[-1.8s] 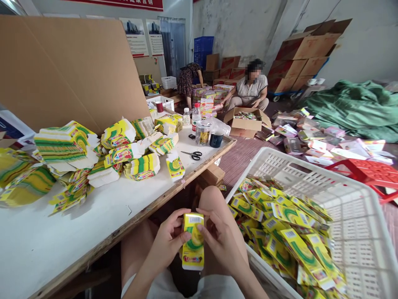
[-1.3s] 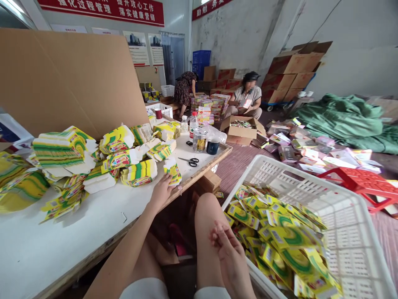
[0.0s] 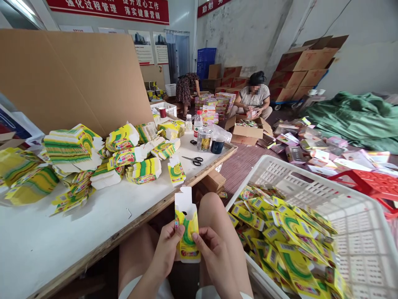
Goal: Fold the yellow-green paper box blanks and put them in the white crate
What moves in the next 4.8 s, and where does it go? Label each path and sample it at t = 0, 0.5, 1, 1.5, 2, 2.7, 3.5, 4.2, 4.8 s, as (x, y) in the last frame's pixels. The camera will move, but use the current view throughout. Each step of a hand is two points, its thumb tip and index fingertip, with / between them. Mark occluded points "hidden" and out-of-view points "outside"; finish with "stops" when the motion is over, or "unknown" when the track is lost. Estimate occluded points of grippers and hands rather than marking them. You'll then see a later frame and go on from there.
yellow-green paper box: (188, 230) (193, 244) (193, 244) (193, 248) (208, 229) (316, 250) stops
yellow-green paper box: (177, 172) (177, 172) (177, 172) (177, 172) (177, 172) (194, 199) (186, 230) (194, 252) (191, 251)
left hand: (188, 223)/(194, 225) (191, 237)/(188, 218) (193, 240)/(196, 223) (194, 239)/(194, 218) (196, 212)/(195, 196) (183, 219)/(193, 210) (184, 222)/(191, 221) (194, 249)/(189, 221) (193, 246)/(193, 223)
right hand: (193, 233)/(192, 236) (201, 233)/(196, 220) (205, 225)/(198, 220) (196, 235)/(194, 219) unknown

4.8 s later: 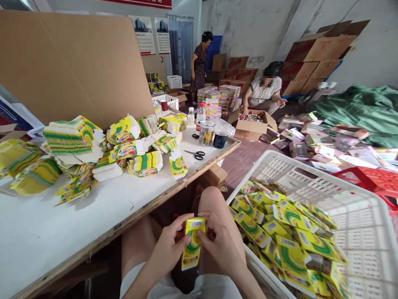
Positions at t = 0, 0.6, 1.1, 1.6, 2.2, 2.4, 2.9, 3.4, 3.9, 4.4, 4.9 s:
yellow-green paper box: (192, 243) (192, 241) (213, 217) hidden hidden hidden hidden hidden hidden hidden hidden
yellow-green paper box: (178, 164) (178, 164) (178, 164) (180, 163) (194, 224) (193, 226) (197, 224) (199, 248) (194, 236) stops
left hand: (194, 237)/(194, 215) (193, 236)/(194, 214) (201, 210)/(199, 191) (175, 175)/(180, 172) (183, 217)/(193, 206) (186, 219)/(197, 212) (191, 217)/(189, 207) (198, 242)/(194, 224) (193, 228)/(193, 210) stops
right hand: (198, 231)/(197, 216) (196, 228)/(197, 216) (227, 215)/(232, 210) (220, 216)/(216, 217) (201, 223)/(201, 219) (200, 226)/(198, 222) (199, 223)/(199, 224) (206, 223)/(198, 227) (199, 225)/(197, 211) stops

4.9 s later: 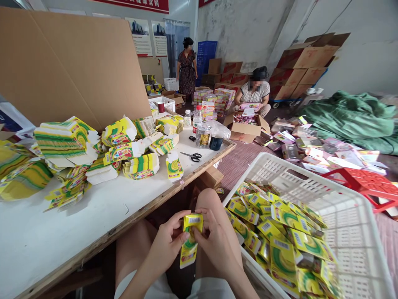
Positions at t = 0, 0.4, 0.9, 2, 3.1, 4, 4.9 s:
yellow-green paper box: (174, 166) (174, 166) (174, 166) (194, 194) (187, 223) (192, 243) (191, 236)
left hand: (191, 231)/(192, 211) (193, 233)/(194, 214) (196, 229)/(196, 215) (186, 217)/(193, 208) (185, 212)/(188, 210) (191, 234)/(190, 211) (190, 227)/(188, 209)
right hand: (194, 227)/(194, 212) (195, 227)/(196, 214) (200, 220)/(199, 216) unknown

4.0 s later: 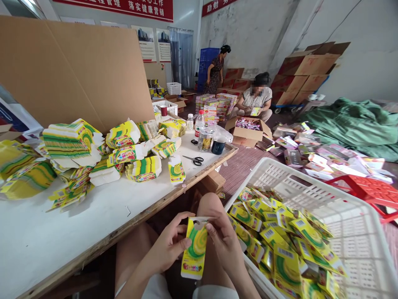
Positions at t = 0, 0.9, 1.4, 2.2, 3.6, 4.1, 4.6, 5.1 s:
yellow-green paper box: (195, 248) (194, 240) (271, 210) hidden hidden hidden hidden hidden
yellow-green paper box: (177, 170) (177, 170) (177, 170) (190, 216) (192, 248) (191, 241) (191, 240) (207, 217)
left hand: (194, 239)/(192, 215) (193, 232)/(190, 213) (183, 186)/(183, 175) (181, 225)/(179, 206) (189, 237)/(187, 215) (191, 231)/(191, 214) (191, 231)/(191, 215) (193, 213)/(192, 197)
right hand: (209, 221)/(203, 216) (200, 224)/(198, 213) (255, 222)/(254, 224) (202, 222)/(198, 223) (203, 222)/(199, 226) (200, 227)/(197, 216) (197, 229)/(196, 217) (222, 218)/(226, 214)

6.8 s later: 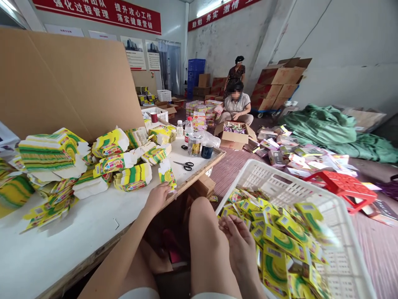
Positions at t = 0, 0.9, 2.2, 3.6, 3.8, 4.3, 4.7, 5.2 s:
yellow-green paper box: (316, 223) (315, 232) stops
yellow-green paper box: (167, 175) (184, 231) (187, 257) (204, 223) (271, 206) hidden hidden hidden
yellow-green paper box: hidden (166, 176) (166, 176) (166, 176) (166, 176) (166, 176) (169, 187) (175, 228)
left hand: (172, 187)/(175, 185) (178, 232)/(181, 213) (189, 248)/(187, 223) (194, 209)/(195, 198) (173, 187)/(174, 182) (165, 184)/(162, 180) (167, 201)/(166, 205) (173, 235)/(188, 223)
right hand: (230, 215)/(231, 217) (191, 231)/(190, 228) (201, 228)/(193, 222) (223, 222)/(227, 222) (236, 221)/(239, 221) unknown

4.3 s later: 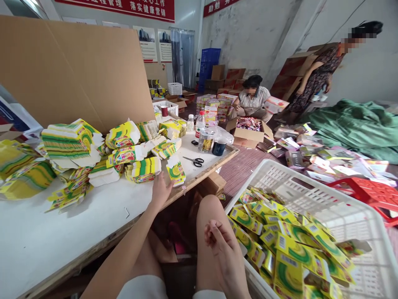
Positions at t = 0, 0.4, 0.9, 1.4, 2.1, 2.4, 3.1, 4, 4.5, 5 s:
yellow-green paper box: (175, 172) (180, 183) (188, 229) (192, 227) (194, 257) (191, 245) (200, 247) hidden hidden hidden
yellow-green paper box: hidden hidden (175, 171) (175, 171) (175, 171) (175, 171) (175, 171) (196, 209) (190, 219) (197, 228)
left hand: (173, 179)/(171, 175) (176, 196)/(174, 201) (183, 233)/(198, 221) (189, 221)/(183, 206) (193, 243)/(192, 217) (192, 237)/(196, 219) (202, 235)/(202, 217) (191, 223)/(197, 218) (189, 213)/(197, 209) (194, 231)/(191, 204)

